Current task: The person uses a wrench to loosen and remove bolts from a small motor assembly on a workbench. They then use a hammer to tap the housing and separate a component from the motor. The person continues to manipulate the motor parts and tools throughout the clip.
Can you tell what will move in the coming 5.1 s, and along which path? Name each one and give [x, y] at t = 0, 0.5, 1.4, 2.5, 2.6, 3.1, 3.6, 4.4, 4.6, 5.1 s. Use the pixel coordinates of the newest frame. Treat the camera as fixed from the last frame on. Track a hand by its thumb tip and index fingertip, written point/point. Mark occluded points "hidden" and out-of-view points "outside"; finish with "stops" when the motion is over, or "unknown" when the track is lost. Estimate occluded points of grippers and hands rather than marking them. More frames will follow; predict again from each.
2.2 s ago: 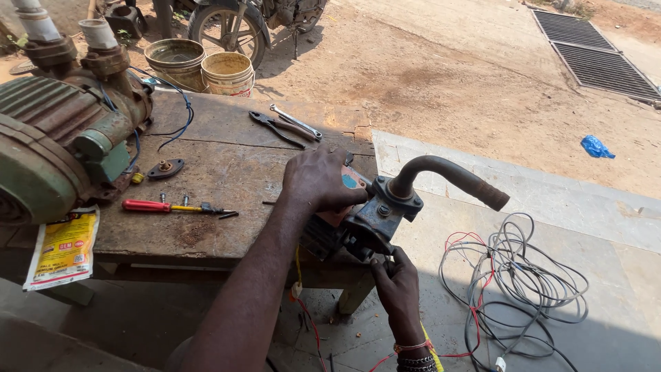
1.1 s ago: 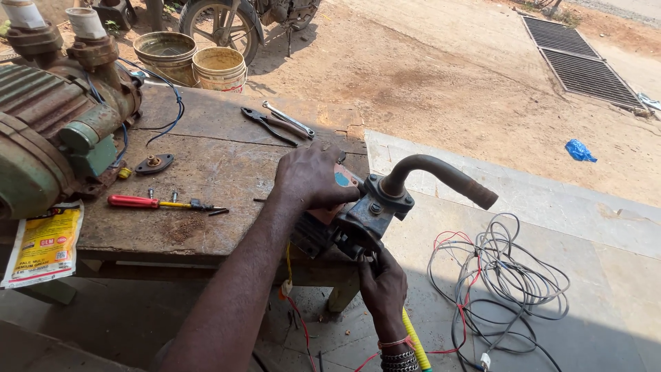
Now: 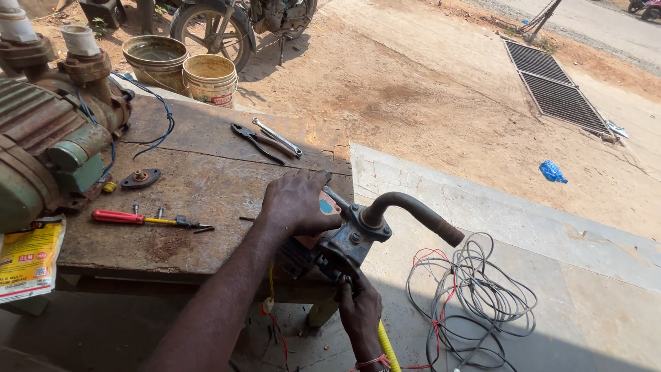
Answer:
small motor with pink terminal cover: [310, 238] [300, 225] [302, 225] [302, 219] [302, 219] [302, 219] [302, 219] [308, 210] [309, 208] [314, 206]
blue pump housing with bent pipe: [362, 230] [345, 233] [347, 232] [354, 229] [354, 229] [354, 229] [354, 229] [358, 231] [357, 235] [350, 238]
black metal hammer: [337, 198] [337, 198] [337, 198] hidden hidden hidden hidden [397, 173] [376, 170] [360, 148]
small open-ended wrench: [347, 281] [336, 283] [338, 277] [309, 357] [289, 357] [203, 243] [215, 232] stops
small steel bolt: hidden hidden hidden [295, 359] [282, 356] [211, 297] [141, 240] stops
left hand: [341, 223]/[319, 178] [326, 221]/[315, 181] [325, 218]/[316, 181] [295, 331]/[304, 338] [283, 340]/[296, 360] [174, 228]/[168, 224] [321, 301]/[316, 293] [349, 270]/[332, 229] [348, 268]/[331, 225] [327, 268]/[326, 224]
right hand: [342, 280]/[344, 268] [328, 284]/[326, 282] [331, 279]/[326, 283] [303, 368]/[308, 356] [284, 367]/[289, 346] [220, 253]/[219, 233] [383, 245]/[389, 226] [384, 174]/[393, 173] [383, 181]/[377, 170] [365, 160]/[364, 153]

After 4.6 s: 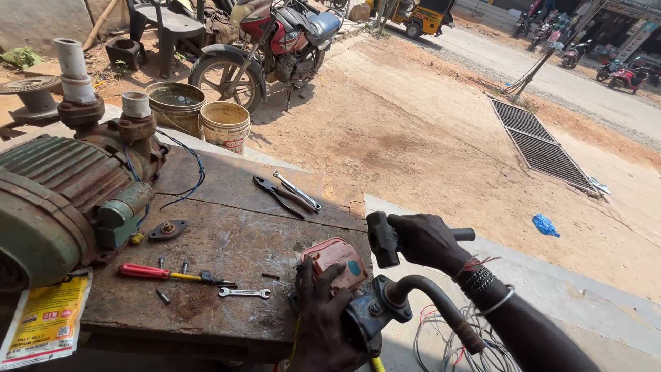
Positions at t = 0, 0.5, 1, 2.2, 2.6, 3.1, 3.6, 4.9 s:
small motor with pink terminal cover: [334, 271] [338, 267] [340, 266] [336, 261] [341, 258] [343, 275] [348, 276] [337, 289]
blue pump housing with bent pipe: [384, 303] [376, 304] [369, 305] [333, 307] [330, 298] [287, 274] stops
black metal hammer: [401, 238] [389, 217] [394, 228] [394, 262] outside outside [394, 342] [384, 268]
left hand: [372, 336]/[354, 289] [349, 333]/[349, 287] [345, 341]/[353, 287] [319, 328]/[345, 286] [321, 329]/[278, 273] [292, 302]/[265, 244] [318, 309]/[302, 271] [310, 309]/[311, 271]
right hand: [400, 242]/[395, 232] [386, 223]/[384, 216] [386, 233]/[386, 223] [391, 261]/[384, 251] outside/[412, 367] outside/[382, 367] [373, 362]/[362, 343] [355, 290]/[353, 290]

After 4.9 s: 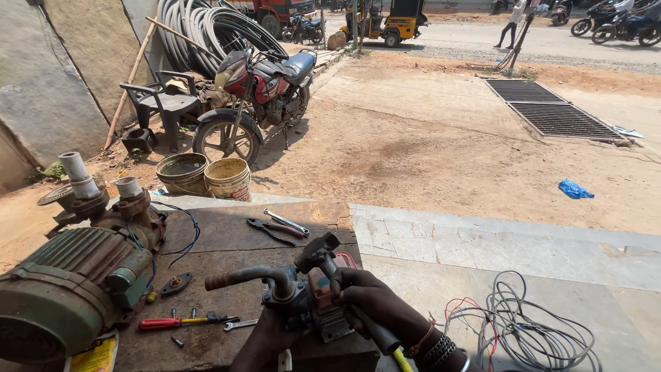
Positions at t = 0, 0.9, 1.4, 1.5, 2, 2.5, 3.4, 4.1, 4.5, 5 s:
small motor with pink terminal cover: [330, 302] [328, 298] [335, 292] [333, 294] [333, 299] [338, 292] [335, 294] [337, 290] [337, 295] [343, 293]
blue pump housing with bent pipe: [286, 295] [286, 290] [284, 290] [285, 289] [285, 287] [290, 282] [289, 283] [289, 285] [282, 284] [290, 284]
black metal hammer: [330, 270] [325, 268] [338, 294] [348, 282] [334, 288] [373, 273] [364, 273] [368, 284] [335, 291] [384, 273]
right hand: [336, 298]/[334, 298] [333, 286]/[327, 284] [344, 352]/[346, 341] [350, 334]/[351, 334] [338, 349]/[338, 339] [361, 324]/[364, 320] [356, 333]/[352, 327] [344, 335]/[344, 331] [342, 351]/[341, 346] [367, 329]/[368, 322]

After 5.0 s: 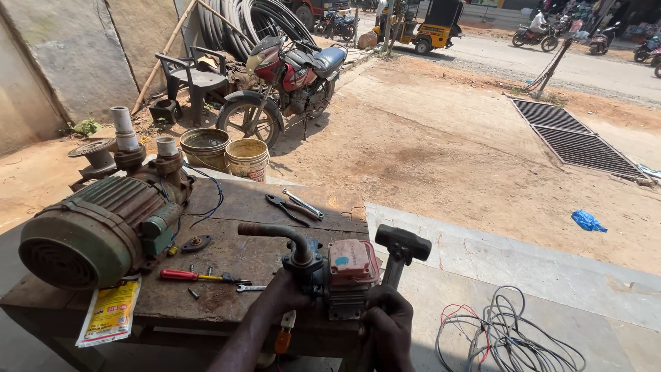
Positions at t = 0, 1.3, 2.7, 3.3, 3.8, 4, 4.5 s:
black metal hammer: [396, 263] [348, 250] [384, 230] [377, 229] [406, 263] [363, 268] [378, 279]
left hand: [317, 297]/[321, 273] [327, 295]/[323, 278] [329, 288]/[324, 268] stops
right hand: [373, 313]/[374, 306] [351, 280]/[349, 278] [368, 259]/[366, 264] [365, 263]/[363, 264] [380, 302]/[378, 302] [364, 332]/[364, 332] [364, 324]/[363, 323]

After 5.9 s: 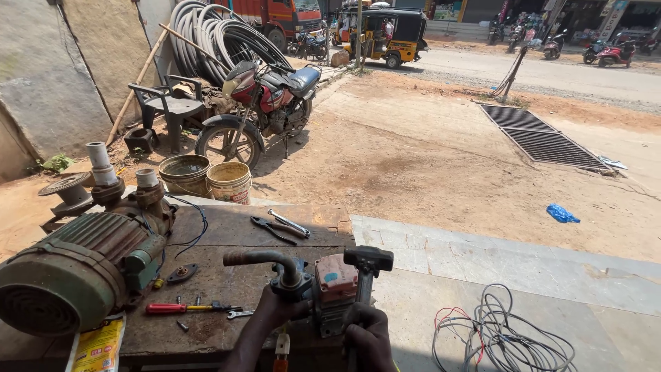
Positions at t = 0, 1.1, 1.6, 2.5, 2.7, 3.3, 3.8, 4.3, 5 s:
black metal hammer: [366, 278] [362, 253] [330, 253] [328, 260] [349, 242] [340, 281] [340, 287] [369, 285] [337, 291]
right hand: [357, 328]/[357, 328] [348, 281]/[349, 281] [340, 286]/[338, 286] [341, 288]/[339, 284] [335, 274]/[338, 276] [350, 337]/[352, 338] [345, 351]/[347, 352] [356, 341]/[360, 344] [347, 356]/[350, 354]

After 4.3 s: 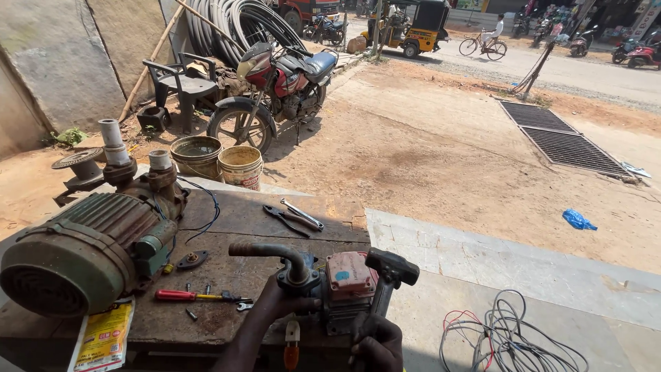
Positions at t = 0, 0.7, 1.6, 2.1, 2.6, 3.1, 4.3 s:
blue pump housing with bent pipe: [297, 279] [298, 275] [292, 280] [281, 283] [190, 348] outside outside
black metal hammer: [385, 286] [352, 290] [382, 279] [397, 290] [352, 343] [245, 258] [249, 264]
left hand: [319, 305]/[311, 279] [321, 303]/[311, 280] [319, 304]/[305, 279] [313, 303]/[301, 283] [235, 355]/[220, 332] outside outside
right hand: [369, 343]/[372, 346] [359, 357]/[362, 356] [366, 325]/[365, 324] [388, 350]/[391, 350] outside [241, 261]/[235, 250] [319, 279]/[338, 258]

